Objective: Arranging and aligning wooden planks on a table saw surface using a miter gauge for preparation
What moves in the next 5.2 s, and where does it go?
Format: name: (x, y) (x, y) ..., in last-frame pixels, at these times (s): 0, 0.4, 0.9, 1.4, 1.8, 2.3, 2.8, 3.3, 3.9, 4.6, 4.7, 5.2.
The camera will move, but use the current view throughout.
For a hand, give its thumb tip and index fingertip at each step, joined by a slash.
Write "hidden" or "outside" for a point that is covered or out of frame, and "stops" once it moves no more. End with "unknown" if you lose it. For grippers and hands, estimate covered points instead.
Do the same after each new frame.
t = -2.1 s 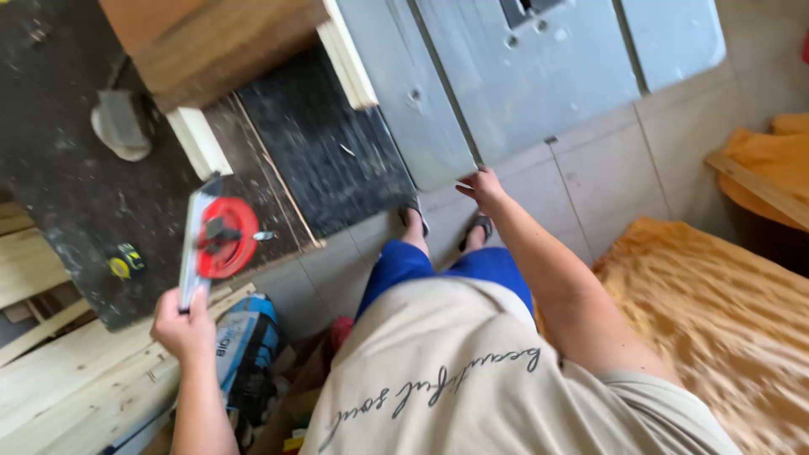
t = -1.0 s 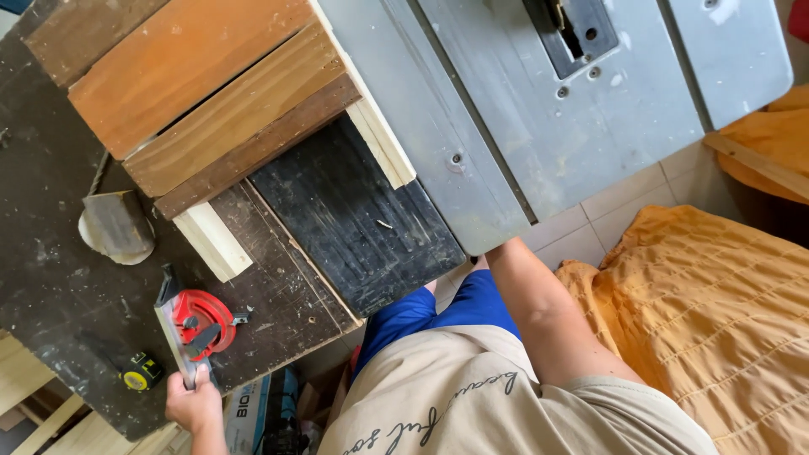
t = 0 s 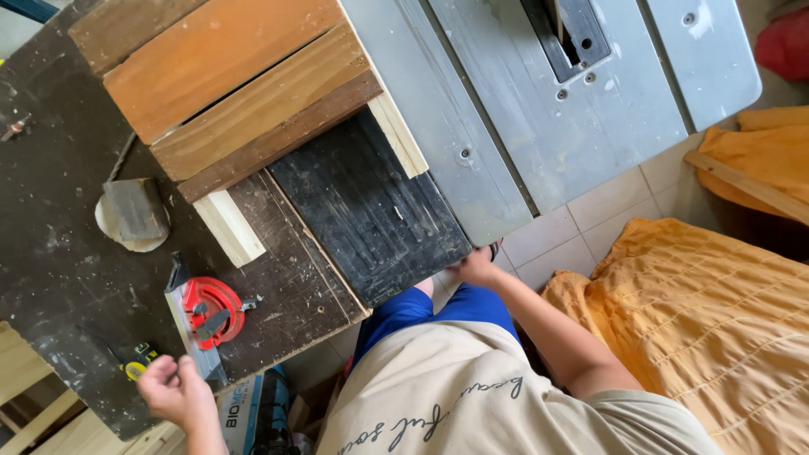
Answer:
wooden plank panel with pale rails: (234, 70) (234, 70) (256, 65) (375, 100) (453, 110) (444, 116) (443, 98) (455, 74) (455, 60) (453, 49) stops
left hand: (181, 360)/(167, 358) (238, 231)/(175, 219) (264, 221)/(232, 208) (341, 254)/(306, 239) (399, 245)/(349, 232) (410, 233)/(344, 213) (410, 225)/(344, 203) (422, 202)/(354, 180) (418, 194)/(353, 169) (417, 189)/(353, 163) stops
right hand: (443, 265)/(441, 241) (407, 201)/(416, 179) (430, 164)/(427, 146) (518, 212)/(519, 196) (576, 222)/(585, 204) (460, 241)/(467, 169) (454, 221)/(456, 144) (465, 197)/(468, 114) (465, 185)/(468, 101) (463, 176)/(468, 91) stops

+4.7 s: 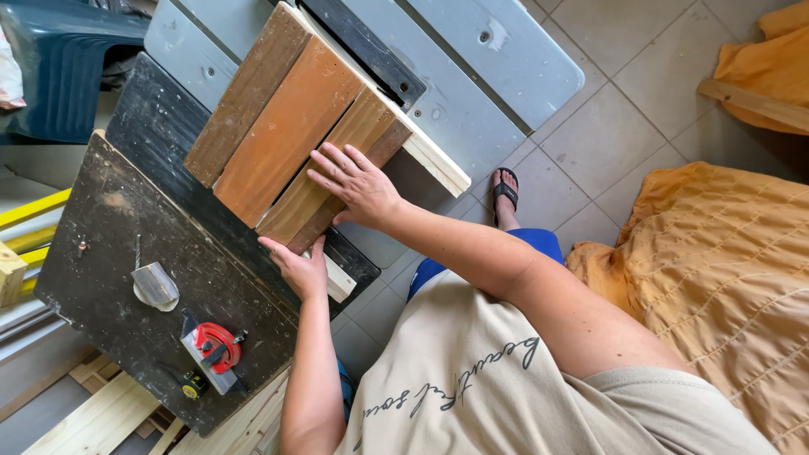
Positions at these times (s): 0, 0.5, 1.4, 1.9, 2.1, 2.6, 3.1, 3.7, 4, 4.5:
wooden plank panel with pale rails: (297, 134) (296, 132) (292, 128) (289, 127) (288, 125) (286, 122) (284, 118) (278, 112) (273, 109) (270, 105)
left hand: (324, 237)/(259, 236) (324, 236)/(258, 235) (321, 232)/(255, 232) (319, 230)/(253, 229) (317, 229)/(251, 228) (316, 227)/(250, 226) (314, 223)/(246, 222) (309, 219)/(241, 218) (306, 216)/(237, 214) (304, 214)/(236, 212)
right hand: (336, 227)/(305, 169) (335, 227)/(305, 168) (332, 223)/(301, 164) (329, 221)/(299, 161) stops

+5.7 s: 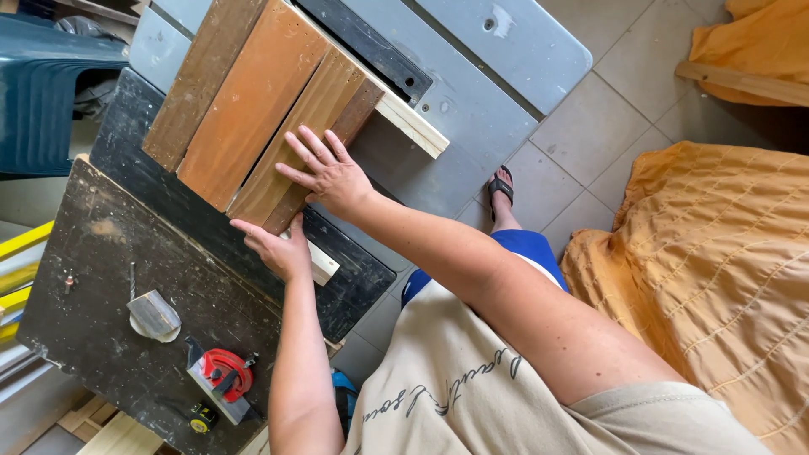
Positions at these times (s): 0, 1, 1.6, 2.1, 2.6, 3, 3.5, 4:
wooden plank panel with pale rails: (262, 107) (257, 101) (256, 101) (256, 102) (253, 101) (250, 97) (242, 90) (233, 85)
left hand: (302, 216)/(232, 221) (293, 214)/(226, 217) (292, 212)/(224, 216) (291, 213)/(224, 216) (290, 212)/(224, 215) (286, 208)/(219, 211) (279, 204)/(211, 206) (273, 197)/(204, 200)
right hand: (308, 202)/(273, 165) (302, 198)/(267, 160) (301, 197)/(266, 159) (301, 197)/(265, 159) (300, 197)/(263, 158) (295, 192)/(257, 153) (289, 187)/(250, 148) (283, 181)/(243, 141)

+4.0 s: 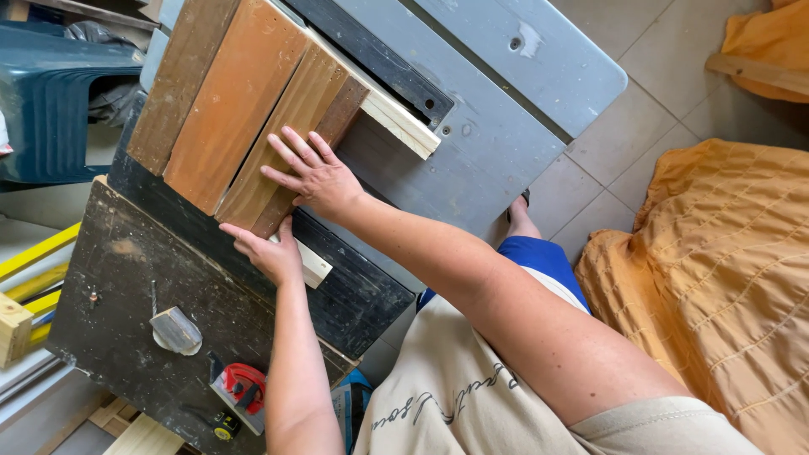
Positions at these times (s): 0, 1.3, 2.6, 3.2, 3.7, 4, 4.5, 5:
wooden plank panel with pale rails: (247, 107) (223, 108) (205, 90) (194, 83) (186, 82) (181, 80) (167, 80) (214, 169)
left hand: (288, 217)/(221, 223) (281, 205)/(208, 214) (264, 194)/(188, 202) (253, 186)/(176, 193) (248, 182)/(171, 189) (240, 177)/(164, 191) (229, 182)/(157, 186) (256, 274)/(195, 273)
right hand: (299, 205)/(258, 168) (281, 192)/(240, 158) (264, 179)/(222, 143) (253, 172)/(208, 134) (247, 167)/(202, 129) (243, 166)/(201, 124) (232, 160)/(189, 118) (273, 275)/(229, 236)

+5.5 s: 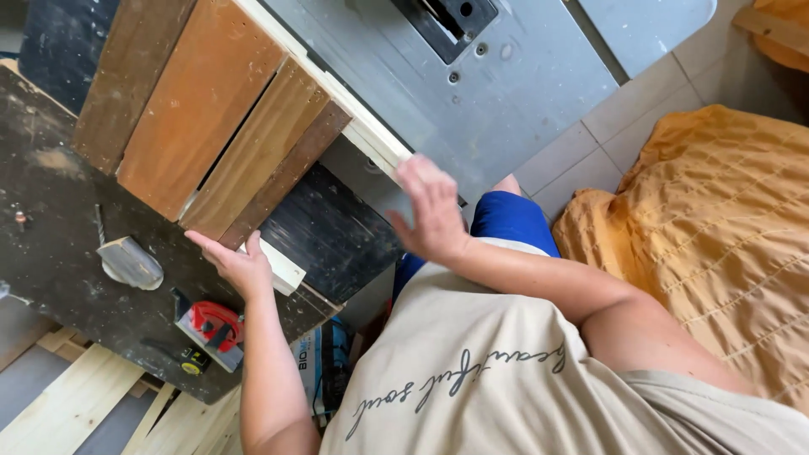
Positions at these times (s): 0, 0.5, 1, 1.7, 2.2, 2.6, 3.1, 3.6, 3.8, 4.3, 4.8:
wooden plank panel with pale rails: (211, 111) (216, 110) (250, 131) (276, 139) (299, 138) (307, 133) (342, 148) (350, 157) (351, 159) (380, 172) (394, 176)
left hand: (256, 233)/(186, 231) (259, 244)/(215, 248) (280, 257)/(239, 259) (304, 257)/(262, 258) (328, 261)/(284, 258) (333, 264)/(283, 258) (363, 271)/(314, 266) (401, 291)/(348, 286) (403, 290)/(359, 279) (422, 305)/(376, 291) (436, 310)/(386, 297)
right hand: (387, 210)/(396, 168) (416, 193)/(417, 166) (433, 223)/(443, 188) (463, 222)/(464, 191) (492, 217)/(489, 192) (430, 244)/(412, 215) (415, 243)/(370, 192) (411, 258)/(365, 194) (409, 261)/(354, 197) (427, 274)/(384, 210) (443, 275)/(396, 219)

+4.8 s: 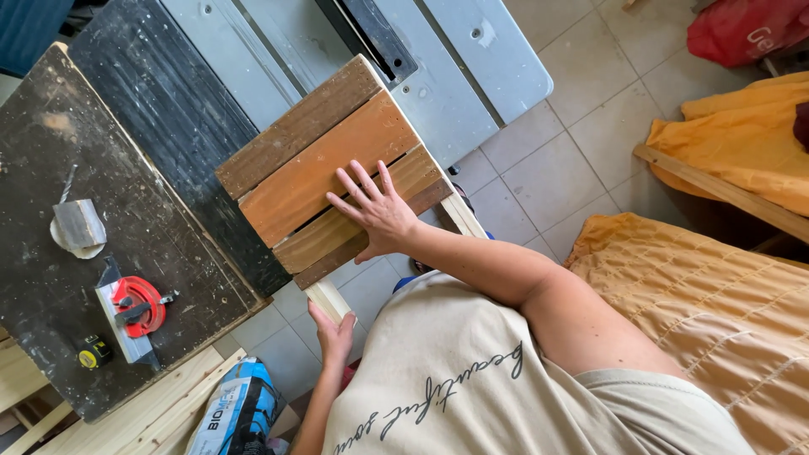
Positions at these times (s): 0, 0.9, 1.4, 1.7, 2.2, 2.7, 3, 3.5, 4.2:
wooden plank panel with pale rails: (334, 174) (337, 170) (337, 168) (336, 166) (334, 161) (332, 160) (331, 158) (328, 155) (326, 148)
left hand: (353, 312)/(311, 294) (354, 307)/(311, 288) (355, 305)/(313, 286) (355, 305)/(312, 286) (355, 300)/(312, 281) (353, 298)/(311, 279) (352, 297)/(310, 278) (351, 295)/(309, 276) (347, 288)/(306, 270)
right hand: (360, 264)/(324, 195) (361, 255)/(326, 190) (361, 253)/(325, 187) (360, 252)/(325, 186) (359, 246)/(323, 180) (359, 244)/(321, 178) (358, 242)/(320, 175) (355, 239)/(319, 172) (352, 235)/(314, 166)

